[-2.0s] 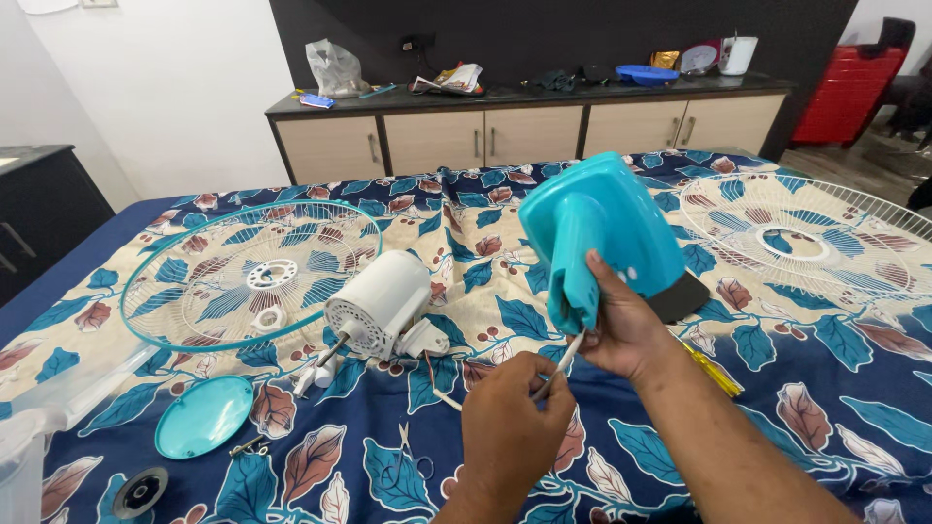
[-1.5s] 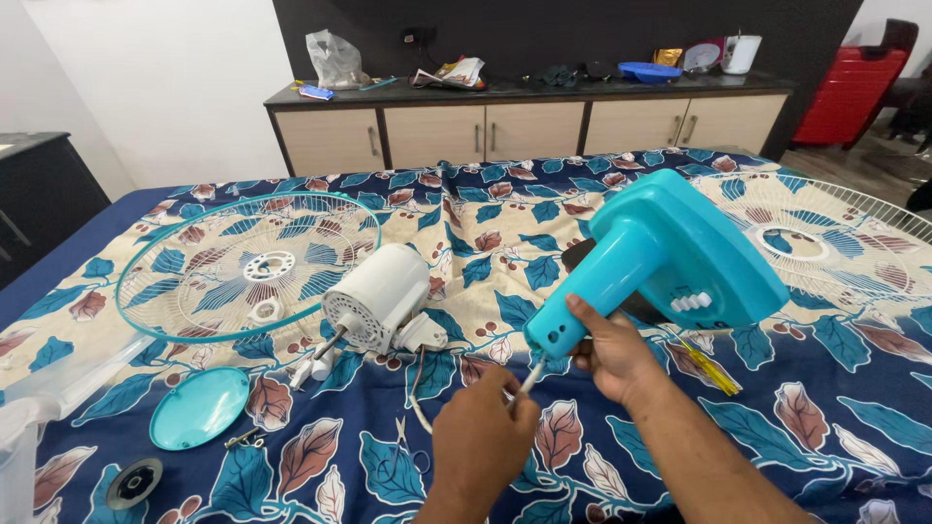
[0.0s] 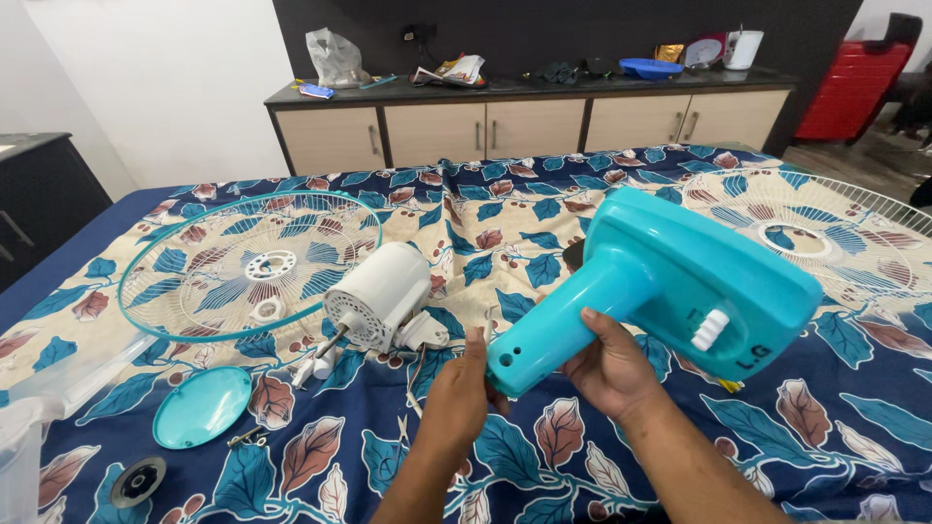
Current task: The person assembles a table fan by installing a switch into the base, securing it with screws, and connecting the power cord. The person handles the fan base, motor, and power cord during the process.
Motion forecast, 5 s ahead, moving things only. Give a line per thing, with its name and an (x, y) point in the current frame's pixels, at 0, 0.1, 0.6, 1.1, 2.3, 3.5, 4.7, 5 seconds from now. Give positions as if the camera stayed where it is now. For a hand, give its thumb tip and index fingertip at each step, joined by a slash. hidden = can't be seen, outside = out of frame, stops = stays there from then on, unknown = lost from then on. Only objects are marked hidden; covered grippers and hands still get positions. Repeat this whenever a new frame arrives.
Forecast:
turquoise fan base with neck: (658, 288) (662, 286) (691, 297) (682, 298) (663, 299) (680, 302) (663, 312) (670, 319)
white motor cord: (414, 393) (413, 394) (520, 352) (535, 360) (525, 364) (510, 367) (489, 357) (489, 369)
left hand: (472, 331)/(501, 385) (483, 336)/(502, 376) (512, 363)/(511, 374) (521, 367)/(525, 387) (509, 374)/(504, 373) (499, 392)/(496, 377) (492, 364)/(476, 356) (464, 386)/(463, 375)
right hand: (587, 312)/(563, 292) (591, 300)/(574, 294) (626, 280)/(611, 290) (620, 284)/(601, 295) (594, 304)/(578, 308) (596, 302)/(588, 303) (578, 316)/(580, 305) (584, 317)/(589, 308)

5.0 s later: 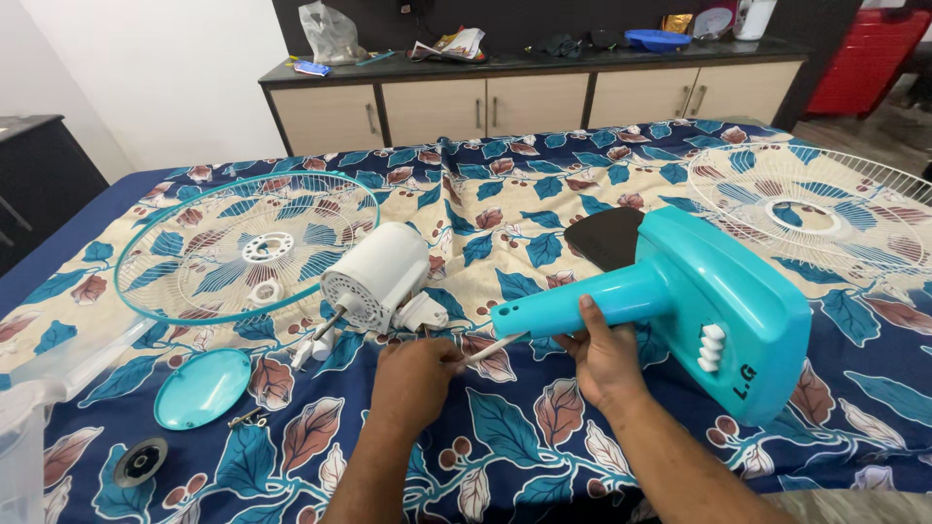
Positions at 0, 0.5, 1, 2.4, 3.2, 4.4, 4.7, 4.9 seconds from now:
turquoise fan base with neck: (670, 298) (631, 300) (610, 300) (587, 295) (641, 241) stops
white fan motor: (376, 277) (376, 277) (376, 277) (370, 270) (302, 251) (347, 194) (404, 182) (433, 188)
white motor cord: (486, 351) (468, 350) hidden hidden hidden hidden hidden hidden
left hand: (461, 368)/(459, 356) (489, 365)/(459, 300) (490, 364)/(473, 316) (378, 291)/(292, 309) (299, 324)/(311, 323) (365, 278)/(385, 286) (401, 269)/(419, 276) (417, 270)/(435, 277)
right hand: (583, 297)/(587, 288) (556, 309)/(553, 299) (524, 327)/(510, 331) (622, 326)/(604, 313) (371, 316)/(394, 237) (415, 272)/(446, 193) (451, 261)/(488, 182) (467, 265)/(507, 187)

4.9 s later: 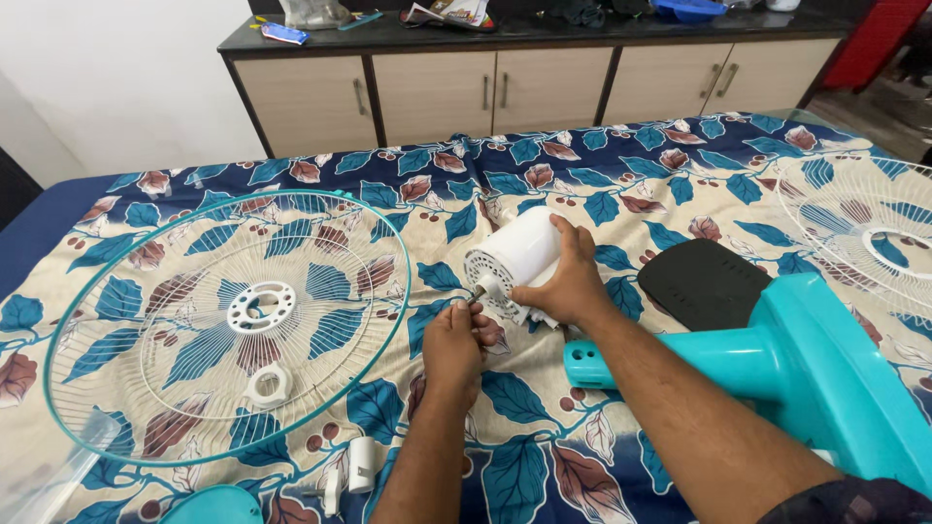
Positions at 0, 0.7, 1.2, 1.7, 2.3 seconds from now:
turquoise fan base with neck: (786, 367) (786, 367) (786, 367) (786, 367) (662, 313)
white fan motor: (515, 258) (587, 255) stops
left hand: (462, 299)/(481, 306) (528, 341)/(511, 316) (531, 353)/(529, 331) (603, 381)/(585, 350) (700, 455)/(624, 322)
right hand: (514, 296)/(559, 215) (529, 334)/(542, 273) (542, 365)/(537, 319) (746, 261)/(751, 255) (680, 316)/(659, 315)

